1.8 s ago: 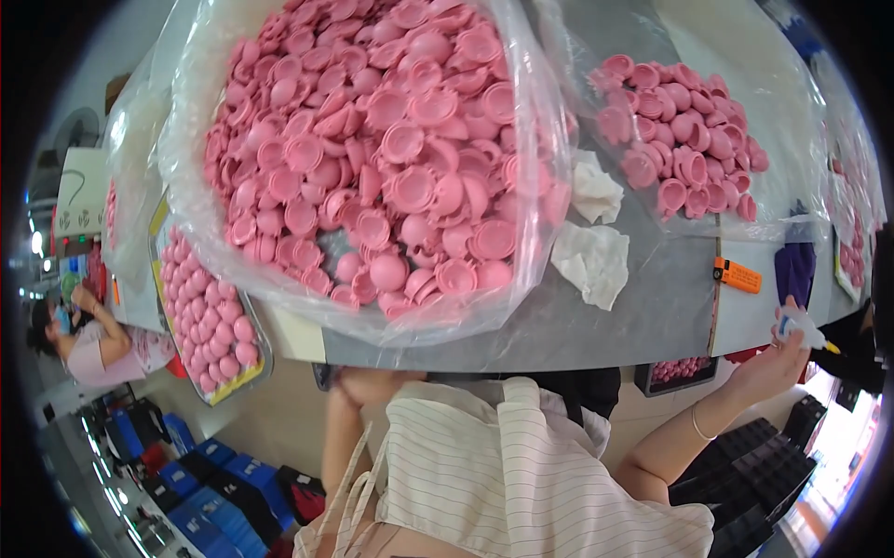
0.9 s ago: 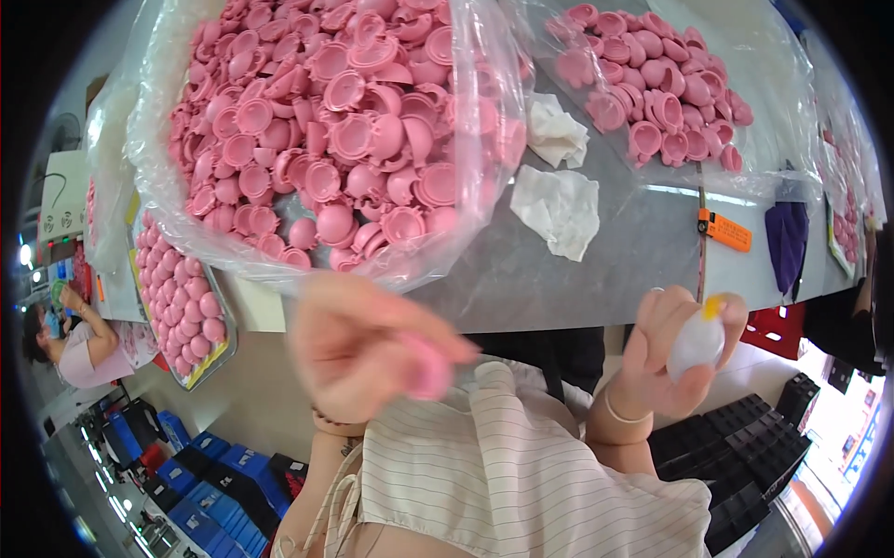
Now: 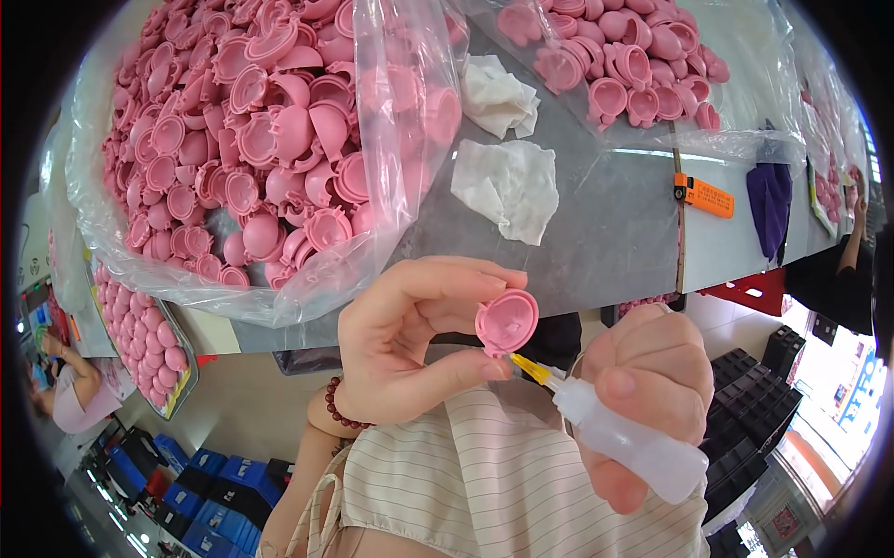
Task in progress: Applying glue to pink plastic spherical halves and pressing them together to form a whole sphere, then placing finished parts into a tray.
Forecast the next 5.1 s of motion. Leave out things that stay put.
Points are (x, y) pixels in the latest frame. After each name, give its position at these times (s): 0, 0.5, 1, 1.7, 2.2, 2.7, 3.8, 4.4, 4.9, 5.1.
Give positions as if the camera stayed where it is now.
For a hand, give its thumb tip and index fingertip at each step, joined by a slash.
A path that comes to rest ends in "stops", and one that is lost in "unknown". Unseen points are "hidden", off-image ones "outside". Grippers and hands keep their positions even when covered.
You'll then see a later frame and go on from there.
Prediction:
glue bottle with yellow nozzle: (629, 439) (644, 434) (645, 429) (655, 406) (775, 263) (765, 188) stops
pink plastic half-sphere: (507, 322) (506, 325) (508, 329) (496, 325) (501, 326) (495, 340) (514, 326) (532, 336) (528, 342) (516, 333)
pink plastic half-sphere: hidden hidden hidden hidden hidden hidden (601, 285) (554, 334) (530, 321) (518, 317)
left hand: (500, 369)/(491, 286) (517, 395)/(489, 291) (516, 401)/(492, 297) (496, 369)/(478, 293) (492, 381)/(483, 281) (455, 400)/(487, 285) (510, 370)/(504, 292) (531, 377)/(530, 316) (540, 397)/(541, 287) (527, 391)/(521, 290)
right hand: (603, 537)/(610, 376) (621, 536)/(628, 374) (621, 535)/(636, 353) (645, 505)/(650, 336) (786, 279)/(802, 247) (748, 179)/(791, 168) (591, 290)/(610, 242) (543, 361)/(567, 317) (585, 353)/(595, 359) (739, 269)/(758, 262)

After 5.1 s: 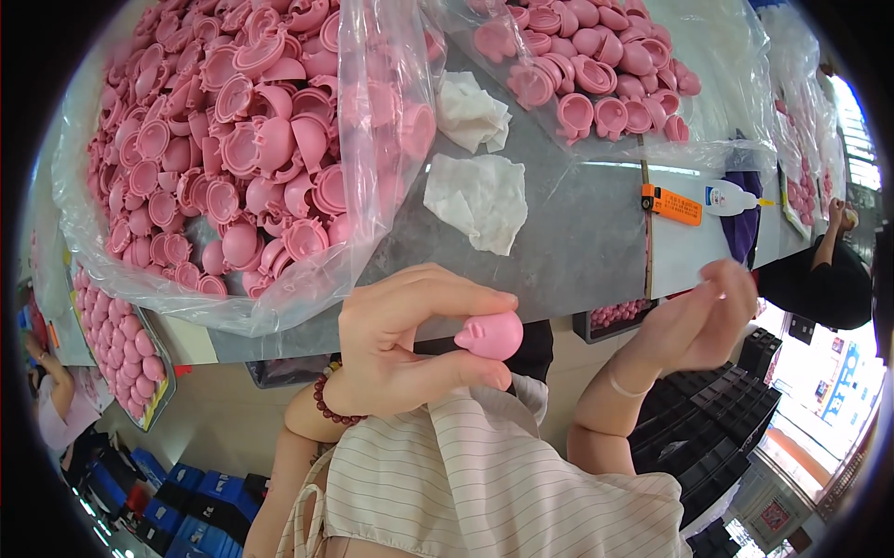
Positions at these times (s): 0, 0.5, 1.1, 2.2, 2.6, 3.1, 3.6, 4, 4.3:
glue bottle with yellow nozzle: (729, 198) (749, 221) (649, 268) (640, 266) (590, 381) (544, 389) (567, 380) (646, 323) (685, 355)
pink plastic half-sphere: (490, 343) (442, 356) (380, 398) hidden hidden hidden hidden hidden hidden
pink plastic half-sphere: (492, 328) (446, 350) (379, 390) hidden hidden hidden hidden hidden hidden
pink plastic half-sphere: hidden hidden hidden hidden (462, 353) (480, 316) (491, 324) (500, 331) (487, 339)
left hand: (502, 398)/(495, 303) (403, 405)/(459, 322) (392, 431)/(364, 367) (189, 228)/(179, 222) (462, 370)/(447, 345) (466, 329)/(485, 308) (493, 353)/(496, 314) (500, 377)/(506, 281) (478, 381)/(488, 294)
right hand: (704, 278)/(723, 270) (730, 197)/(754, 192) (660, 277)/(646, 224) (648, 258)/(632, 220) (630, 404)/(588, 276) (577, 413)/(540, 299) (605, 379)/(554, 292) (633, 324)/(668, 254) (701, 368)/(722, 282)

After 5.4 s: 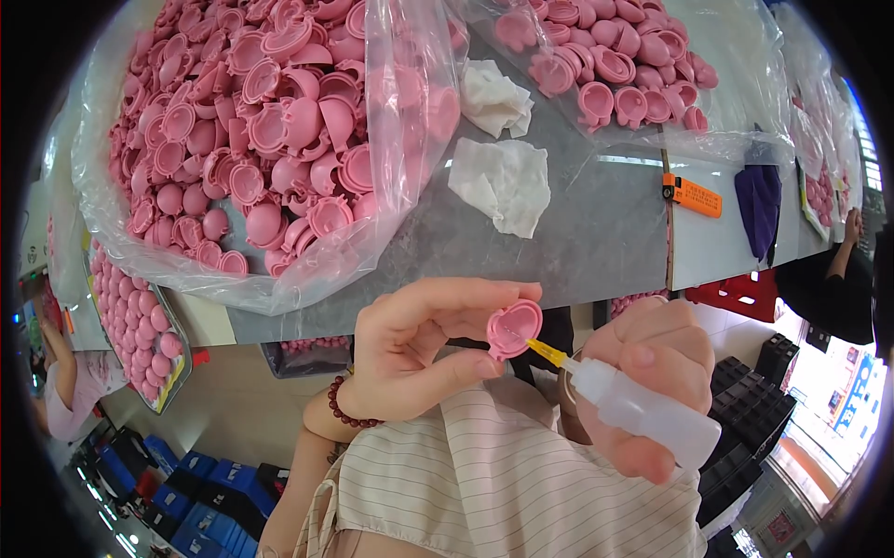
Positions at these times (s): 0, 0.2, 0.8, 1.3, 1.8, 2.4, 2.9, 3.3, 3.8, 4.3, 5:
glue bottle with yellow nozzle: (643, 410) (640, 406) (650, 398) (785, 273) (735, 174) (735, 174) (735, 174) (735, 174) (735, 174) (735, 174) (693, 220)
pink plastic half-sphere: (514, 329) (518, 331) (513, 334) (512, 334) (466, 346) (464, 322) (480, 330) (509, 321) (514, 323) (476, 329) (440, 335)
pink plastic half-sphere: (595, 103) (595, 103) (595, 103) (595, 103) (595, 103) (632, 114) (604, 211) (555, 327) (532, 322) (477, 315) (442, 327)
left hand: (499, 384)/(500, 294) (505, 387)/(506, 295) (498, 365)/(507, 299) (486, 361)/(508, 324) (444, 354)/(462, 287) (451, 371)/(453, 278) (449, 370)/(470, 269) (498, 361)/(500, 282) (509, 373)/(507, 290) (503, 373)/(485, 296) (413, 391)/(457, 304)
right hand: (612, 508)/(632, 352) (631, 506)/(622, 341) (651, 503)/(637, 335) (792, 296)/(809, 250) (770, 197)/(807, 209) (640, 148)/(631, 95) (615, 237)/(627, 185) (553, 332)/(568, 293) (525, 345)/(558, 292) (674, 276)/(692, 270) (697, 220)/(700, 172)

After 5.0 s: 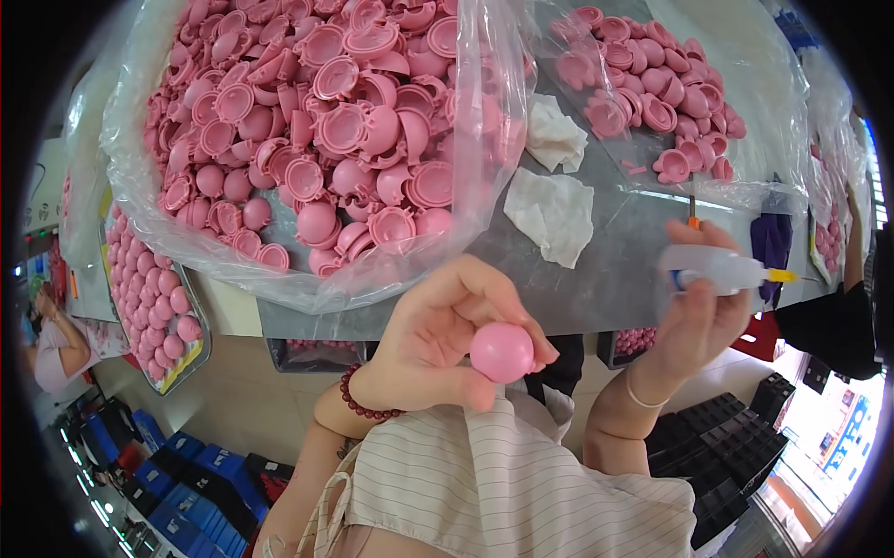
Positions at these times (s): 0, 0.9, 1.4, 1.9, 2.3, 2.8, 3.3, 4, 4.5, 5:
glue bottle with yellow nozzle: (712, 269) (676, 267) (681, 276) (683, 293) (683, 310) (619, 330) (680, 308) (664, 398) (669, 394) (681, 386)
pink plastic half-sphere: hidden hidden hidden (273, 233) (363, 349) (545, 321) (549, 313) (561, 324) stops
left hand: (484, 403)/(509, 326) (230, 236)/(210, 210) (269, 225)/(261, 207) (280, 233)/(277, 204) (358, 344)/(348, 316) (531, 348)/(539, 278) (531, 353)/(541, 266) (539, 358)/(558, 292) stops
right hand: (716, 270)/(722, 226) (671, 274)/(669, 231) (680, 282)/(673, 233) (682, 302)/(678, 247) (693, 331)/(676, 258) (638, 363)/(605, 260) (705, 324)/(699, 243) (656, 493)/(655, 356) (664, 488)/(663, 349) (681, 480)/(683, 337)

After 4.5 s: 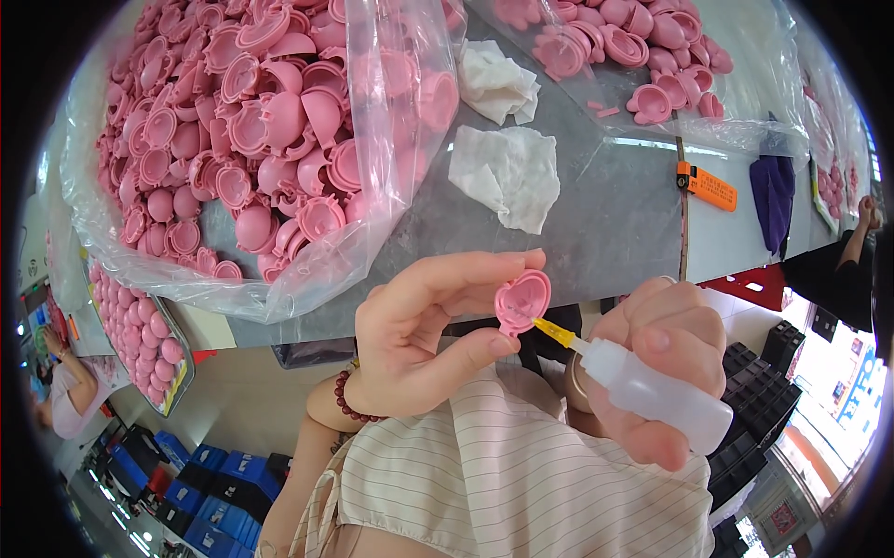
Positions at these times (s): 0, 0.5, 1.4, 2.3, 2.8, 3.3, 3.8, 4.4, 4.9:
glue bottle with yellow nozzle: (654, 393) (669, 382) (677, 402) (758, 161) (758, 161) (758, 161) (758, 161) (750, 162) (637, 227)
pink plastic half-sphere: (522, 301) (524, 307) (500, 302) (472, 342) (494, 322) (506, 319) (498, 324) (464, 355) (436, 412)
pink plastic half-sphere: (650, 103) (650, 103) (650, 103) (650, 112) (589, 220) (529, 319) (501, 300) (470, 342) (448, 396)
left hand: (510, 350)/(511, 263) (506, 343)/(514, 268) (489, 347)/(475, 266) (445, 393)/(466, 279) (480, 364)/(482, 272) (500, 345)/(495, 279) (517, 373)/(500, 275) (468, 401)/(471, 309) (429, 468)/(458, 365)
right hand: (652, 498)/(645, 332) (674, 488)/(671, 315) (689, 476)/(693, 342) (657, 125)/(644, 89) (615, 230)/(616, 190) (515, 336)/(538, 287) (540, 331)/(557, 338) (740, 170)/(745, 162) (646, 240)/(641, 177)

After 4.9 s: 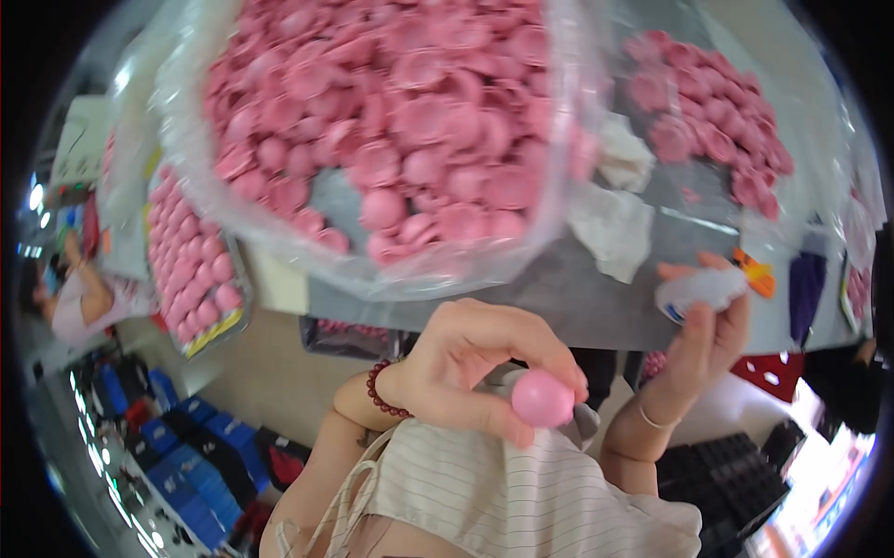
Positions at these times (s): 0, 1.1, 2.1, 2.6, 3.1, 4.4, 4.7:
glue bottle with yellow nozzle: (703, 292) (705, 304) (712, 417) (696, 415) (702, 418) (704, 421) (683, 443)
left hand: (519, 451)/(568, 366) (307, 180)/(291, 172) (585, 368)/(609, 303) unknown
right hand: (706, 304)/(709, 255) (715, 312)/(713, 266) (675, 514)/(709, 384) (630, 493)/(683, 383) (684, 513)/(697, 381) (692, 493)/(713, 372) (651, 514)/(685, 413)

